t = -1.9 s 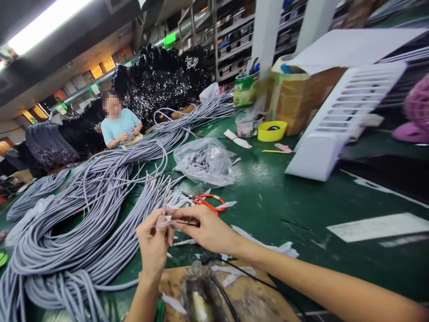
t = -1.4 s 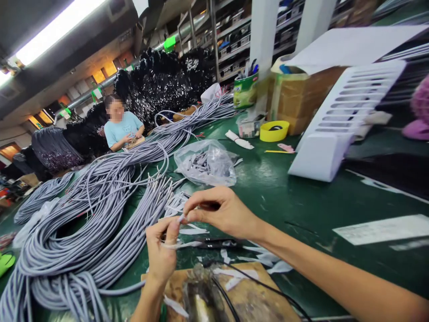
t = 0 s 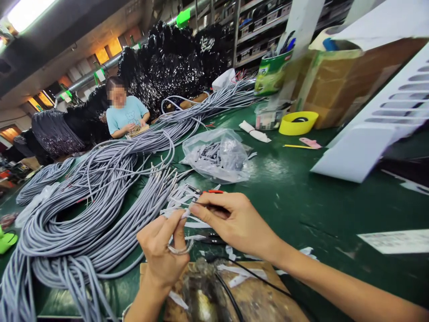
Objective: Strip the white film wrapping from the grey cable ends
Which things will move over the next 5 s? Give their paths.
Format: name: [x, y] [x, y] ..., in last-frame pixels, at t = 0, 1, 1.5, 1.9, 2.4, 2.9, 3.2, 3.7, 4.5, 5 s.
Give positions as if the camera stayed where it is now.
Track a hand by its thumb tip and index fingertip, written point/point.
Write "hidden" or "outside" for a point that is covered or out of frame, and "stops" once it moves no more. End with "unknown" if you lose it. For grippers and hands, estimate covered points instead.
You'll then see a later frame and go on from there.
grey cable: [181, 216] [186, 215] [179, 212] [182, 212] [180, 210] [190, 219] [183, 214] [167, 211] [203, 217] [180, 205]
red-handled scissors: [209, 193] [209, 193] [209, 193] [209, 193] [209, 193] [209, 193] [209, 193] [209, 193] [209, 193] [210, 204]
thin black pick tool: [216, 210] hidden hidden hidden [221, 213] [211, 210] [222, 223] [215, 227] [230, 181] hidden
white film strip: [181, 250] [188, 248] [183, 249] [187, 252] [182, 242] [183, 247] [181, 241] [164, 226] [206, 204] hidden
left hand: [179, 219]/[185, 212] [185, 218]/[193, 218] [180, 217]/[186, 209] [182, 217]/[185, 207] [181, 211]/[190, 217] [190, 224]/[195, 222] [185, 217]/[193, 218] [168, 204]/[179, 216] [201, 224]/[206, 220] [178, 205]/[189, 214]
right hand: [187, 205]/[195, 218] [201, 211]/[194, 215] [201, 210]/[197, 217] [196, 209]/[194, 220] [197, 203]/[198, 216] [196, 209]/[201, 222] [196, 216]/[195, 230] [197, 220]/[192, 232] [206, 190]/[205, 199] [209, 205]/[219, 216]

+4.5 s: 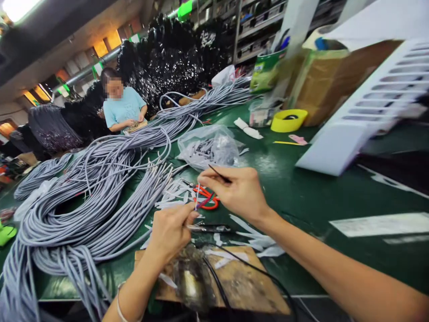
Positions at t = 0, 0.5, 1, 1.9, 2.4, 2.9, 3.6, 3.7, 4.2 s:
grey cable: [194, 207] [174, 197] [165, 193] [168, 195] [169, 199] [177, 203] [173, 204] [173, 202] [173, 200]
black thread snips: [213, 228] [213, 228] [191, 214] [182, 193] [182, 195] [195, 197] [211, 192] [206, 194] [190, 203]
white film strip: [197, 195] hidden hidden [166, 193] [165, 196] [165, 199] [191, 188] [193, 213] hidden
left hand: [192, 213]/[198, 210] [172, 197]/[182, 206] [166, 197]/[170, 195] [169, 198]/[173, 211] [169, 198]/[175, 211] [177, 204]/[179, 207] [173, 205]/[176, 204] [173, 204]/[176, 203] [173, 204]/[177, 199]
right hand: [197, 182]/[196, 190] [202, 198]/[210, 207] [201, 213]/[202, 219] [178, 200]/[175, 189] [179, 202]/[176, 195] [176, 198]/[190, 207] [192, 186]/[189, 191] [191, 188]/[188, 192] [177, 204]/[180, 195]

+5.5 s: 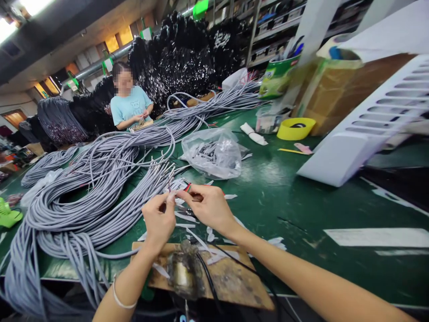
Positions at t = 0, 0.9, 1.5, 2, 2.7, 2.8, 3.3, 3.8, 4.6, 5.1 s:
grey cable: [172, 194] [162, 192] [154, 192] [156, 192] [151, 192] [148, 196] hidden hidden hidden hidden
red-handled scissors: [190, 189] [203, 196] [181, 199] [177, 203] [180, 213] [187, 207] [212, 201] [208, 190] stops
black thread snips: [193, 197] [194, 214] stops
thin black pick tool: hidden hidden hidden hidden hidden hidden hidden hidden [224, 184] [212, 194]
left hand: [173, 194]/[177, 202] [164, 196]/[164, 198] [153, 199]/[159, 205] [153, 201]/[163, 207] [158, 191]/[155, 192] [151, 196]/[152, 202] outside [147, 218]/[150, 218] [185, 199]/[189, 197] [178, 197]/[183, 191]
right hand: [173, 191]/[191, 206] [207, 200]/[206, 190] [176, 199]/[177, 193] [176, 202]/[174, 199] [178, 202]/[187, 212] [182, 194]/[187, 201] [207, 193]/[209, 194] [196, 210]/[188, 207] [186, 181]/[191, 189] [186, 181]/[187, 180]

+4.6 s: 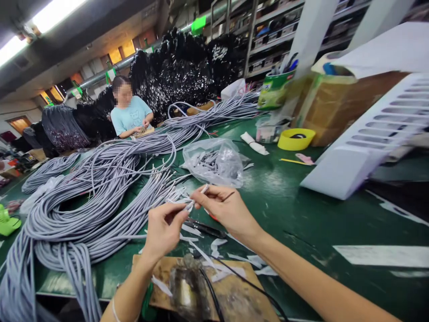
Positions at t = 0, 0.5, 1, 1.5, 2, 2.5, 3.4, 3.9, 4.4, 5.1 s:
grey cable: [186, 203] [180, 202] [178, 202] [182, 203] [180, 202] [183, 202] [182, 205] [174, 196] [183, 200] [180, 204]
thin black pick tool: [227, 197] [215, 206] [205, 214] [206, 213] [206, 216] [209, 216] [205, 220] [205, 215] [205, 211] hidden
left hand: [187, 211]/[191, 208] [180, 208]/[185, 202] [177, 206]/[182, 198] [181, 209]/[185, 199] [179, 207]/[182, 202] [181, 209]/[183, 203] [178, 208]/[184, 204] [171, 202]/[178, 201] [179, 207]/[184, 203] [175, 209]/[183, 205]
right hand: [188, 193]/[193, 201] [188, 192]/[189, 191] [186, 202]/[190, 217] [185, 202]/[193, 222] [189, 203]/[190, 217] [190, 203]/[193, 220] [187, 207]/[190, 221] [188, 200]/[190, 214] [185, 201]/[190, 219] [183, 208]/[182, 217]

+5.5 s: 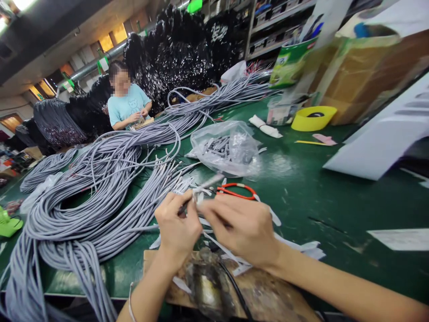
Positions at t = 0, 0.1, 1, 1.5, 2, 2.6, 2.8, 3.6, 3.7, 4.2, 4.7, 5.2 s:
right hand: [203, 211]/[198, 221] [214, 207]/[206, 219] [208, 191]/[207, 198] [204, 200]/[202, 209] [202, 228]/[198, 239] [209, 192]/[204, 201] [210, 194]/[206, 204] [210, 194]/[209, 207] [210, 192]/[209, 206] [211, 207]/[206, 215] [206, 189]/[204, 200] [204, 193]/[203, 206]

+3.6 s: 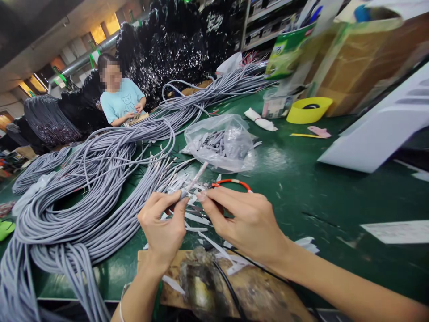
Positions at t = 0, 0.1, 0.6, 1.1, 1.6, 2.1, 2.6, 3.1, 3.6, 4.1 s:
grey cable: [186, 191] [186, 191] [184, 188] [184, 193] [182, 194] [175, 185] [188, 191] [181, 195] [185, 198] [191, 200]
thin black pick tool: hidden hidden hidden [223, 201] [219, 202] hidden hidden hidden hidden [228, 222]
left hand: [183, 196]/[185, 195] [184, 197]/[187, 195] [184, 194]/[190, 198] [180, 192]/[185, 211] [179, 192]/[183, 214] [172, 188]/[179, 197] [183, 198]/[184, 204] [176, 199]/[181, 202] [178, 201]/[184, 204] [182, 203]/[189, 209]
right hand: [202, 195]/[202, 208] [202, 193]/[202, 207] [203, 210]/[198, 219] [199, 190]/[196, 201] [196, 194]/[195, 207] [191, 234]/[202, 234] [194, 174]/[201, 184] [198, 198]/[196, 203] [202, 198]/[202, 204] [197, 216]/[200, 231]

